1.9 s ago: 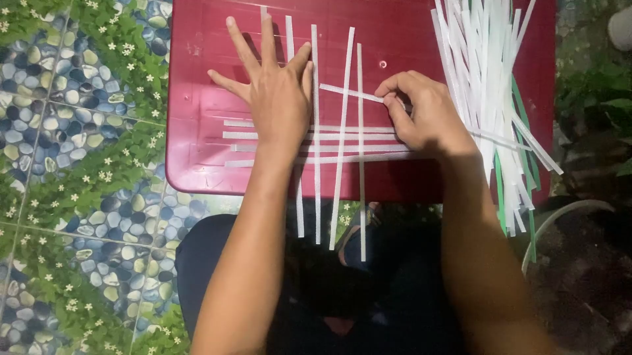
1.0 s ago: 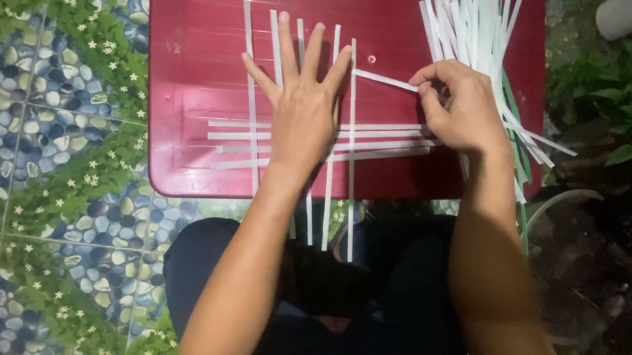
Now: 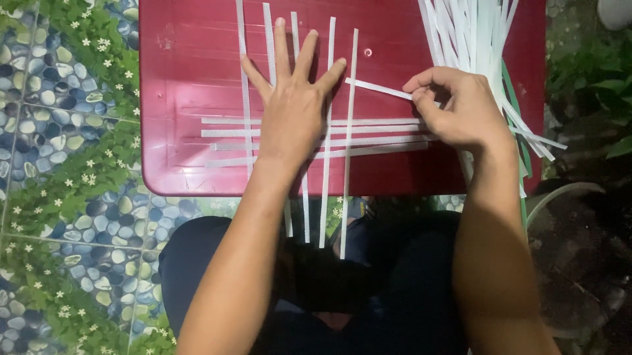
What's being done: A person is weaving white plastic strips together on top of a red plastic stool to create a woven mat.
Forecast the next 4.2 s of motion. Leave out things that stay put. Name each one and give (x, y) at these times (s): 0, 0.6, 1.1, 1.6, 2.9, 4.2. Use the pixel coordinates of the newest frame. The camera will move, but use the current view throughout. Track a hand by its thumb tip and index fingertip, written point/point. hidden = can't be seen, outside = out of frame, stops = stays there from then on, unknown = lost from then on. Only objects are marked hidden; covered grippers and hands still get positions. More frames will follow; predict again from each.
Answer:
white plastic strip: (444, 106) (442, 100) (416, 108) (413, 101) (404, 101) (446, 93)
left hand: (293, 101)/(344, 61) (319, 73)/(316, 68) (305, 89)/(327, 69) (283, 99)/(308, 54) (268, 112)/(283, 14) (298, 69)/(308, 27)
right hand: (422, 95)/(408, 96) (422, 87)/(409, 85) (395, 99)/(381, 98) (393, 88)/(383, 87) (376, 93)/(370, 94) (427, 78)/(414, 77)

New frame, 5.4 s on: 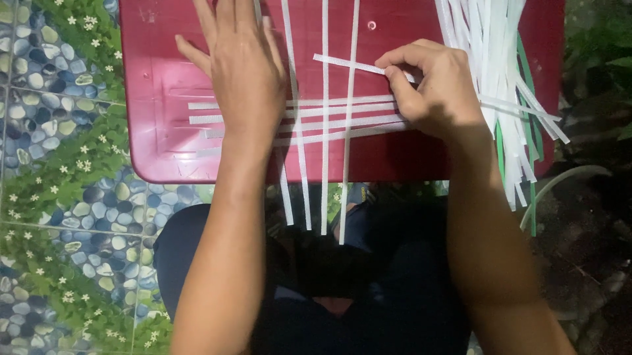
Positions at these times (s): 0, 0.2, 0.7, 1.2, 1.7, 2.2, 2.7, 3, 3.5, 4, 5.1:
white plastic strip: (415, 80) (411, 83) (401, 86) (401, 80) (403, 86) (404, 94) (405, 88) (404, 92) (413, 96) (382, 80) (367, 77)
white plastic strip: (296, 108) (296, 108) (298, 110) (297, 109) (297, 116) (297, 116) (296, 119) (296, 118) (293, 121) (293, 121) (289, 123)
left hand: (258, 27)/outside (280, 25)/(280, 27) (273, 46)/(291, 28) (301, 48)/(285, 20) (293, 63)/(287, 31) (300, 82)/(296, 81) (291, 57)/(291, 65) (289, 50)/(291, 53) (288, 89)/(299, 33) (348, 91)/(306, 64) (338, 86)/(298, 64)
right hand: (388, 71)/(380, 66) (384, 74)/(371, 71) (373, 73)/(362, 70) (374, 63)/(365, 58) (378, 70)/(367, 66) (380, 77)/(370, 78) (381, 74)/(369, 72) (374, 80)/(368, 69) (324, 47)/(322, 49) (302, 35)/(298, 15) (270, 12)/outside

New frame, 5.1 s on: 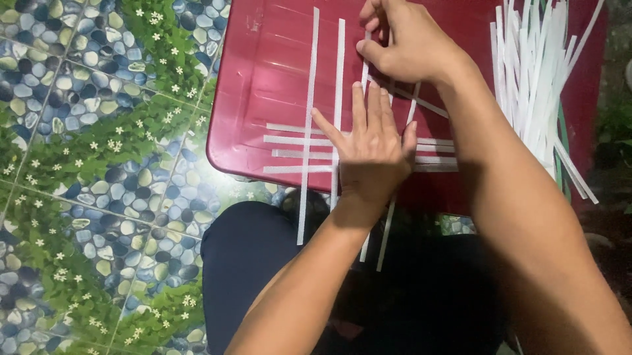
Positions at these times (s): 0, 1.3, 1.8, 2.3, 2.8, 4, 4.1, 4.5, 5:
white plastic strip: (442, 113) (457, 116) (447, 107) (440, 110) (423, 110) (434, 112) stops
left hand: (413, 116)/(381, 91) (407, 119)/(376, 92) (406, 119)/(380, 96) (393, 119)/(382, 111) (412, 92)/(393, 76) (356, 147)/(334, 105) stops
right hand: (364, 44)/(365, 25) (466, 119)/(462, 117) (458, 109)/(453, 106) (452, 110)/(445, 109) stops

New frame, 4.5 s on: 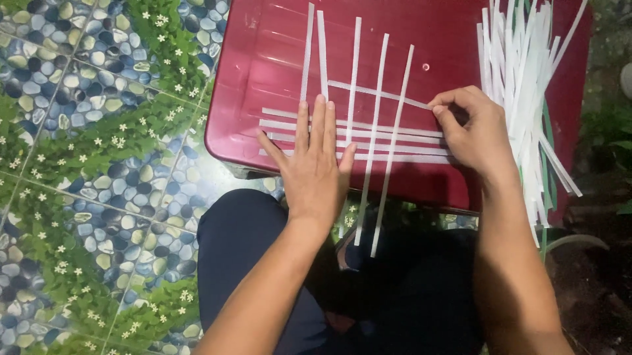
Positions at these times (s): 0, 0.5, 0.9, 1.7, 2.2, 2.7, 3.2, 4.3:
white plastic strip: (425, 106) (427, 106) (427, 102) (425, 100) (422, 101) (420, 101) (411, 106) (408, 119)
right hand: (438, 107)/(429, 106) (440, 108)/(433, 106) (440, 104)/(432, 102) (434, 101)/(428, 100) (422, 100)/(415, 98) (421, 100)/(413, 99) (411, 104)/(404, 101) (399, 118)/(397, 111)

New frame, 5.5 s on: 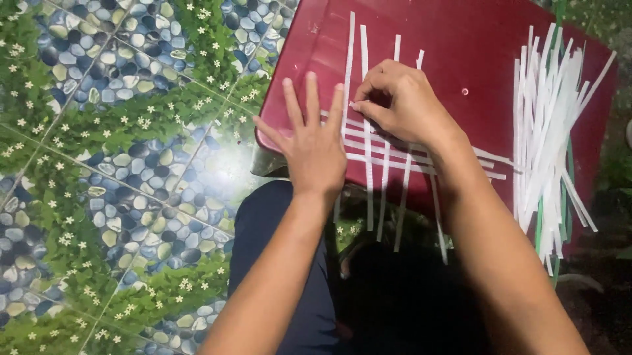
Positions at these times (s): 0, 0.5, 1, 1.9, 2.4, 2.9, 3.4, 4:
white plastic strip: (434, 136) (427, 130) (420, 123) (423, 110) (426, 110) (433, 113) (431, 113) (425, 113)
left hand: (320, 135)/(342, 82) (334, 133)/(342, 86) (333, 131)/(334, 83) (335, 130)/(333, 81) (335, 131)/(337, 82) (333, 129)/(339, 83) stops
right hand: (355, 105)/(359, 104) (348, 97)/(356, 97) (348, 96)/(353, 89) (347, 97)/outside (360, 100)/(379, 6) (364, 100)/(389, 0) (359, 99)/(382, 4) (369, 94)/(388, 44)

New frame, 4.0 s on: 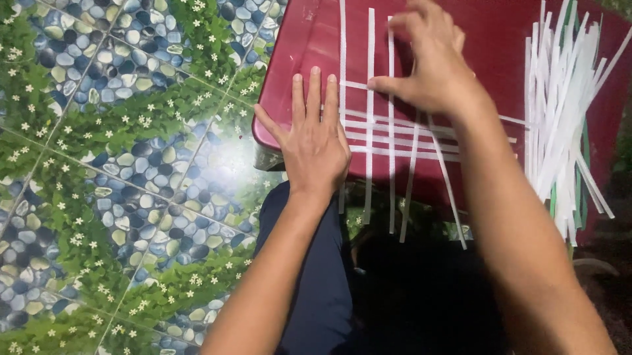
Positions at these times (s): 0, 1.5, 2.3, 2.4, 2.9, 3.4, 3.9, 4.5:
white plastic strip: (431, 103) (440, 123) (434, 120) (432, 120) (435, 120) (437, 119) (435, 129) (434, 129)
left hand: (333, 120)/(331, 73) (339, 125)/(342, 78) stops
right hand: (370, 85)/(389, 31) (386, 132)/(368, 99) (371, 169)/(365, 105) (368, 169)/(363, 101) (369, 177)/(371, 95) (382, 149)/(388, 104) (377, 143)/(374, 115) (376, 156)/(373, 111)

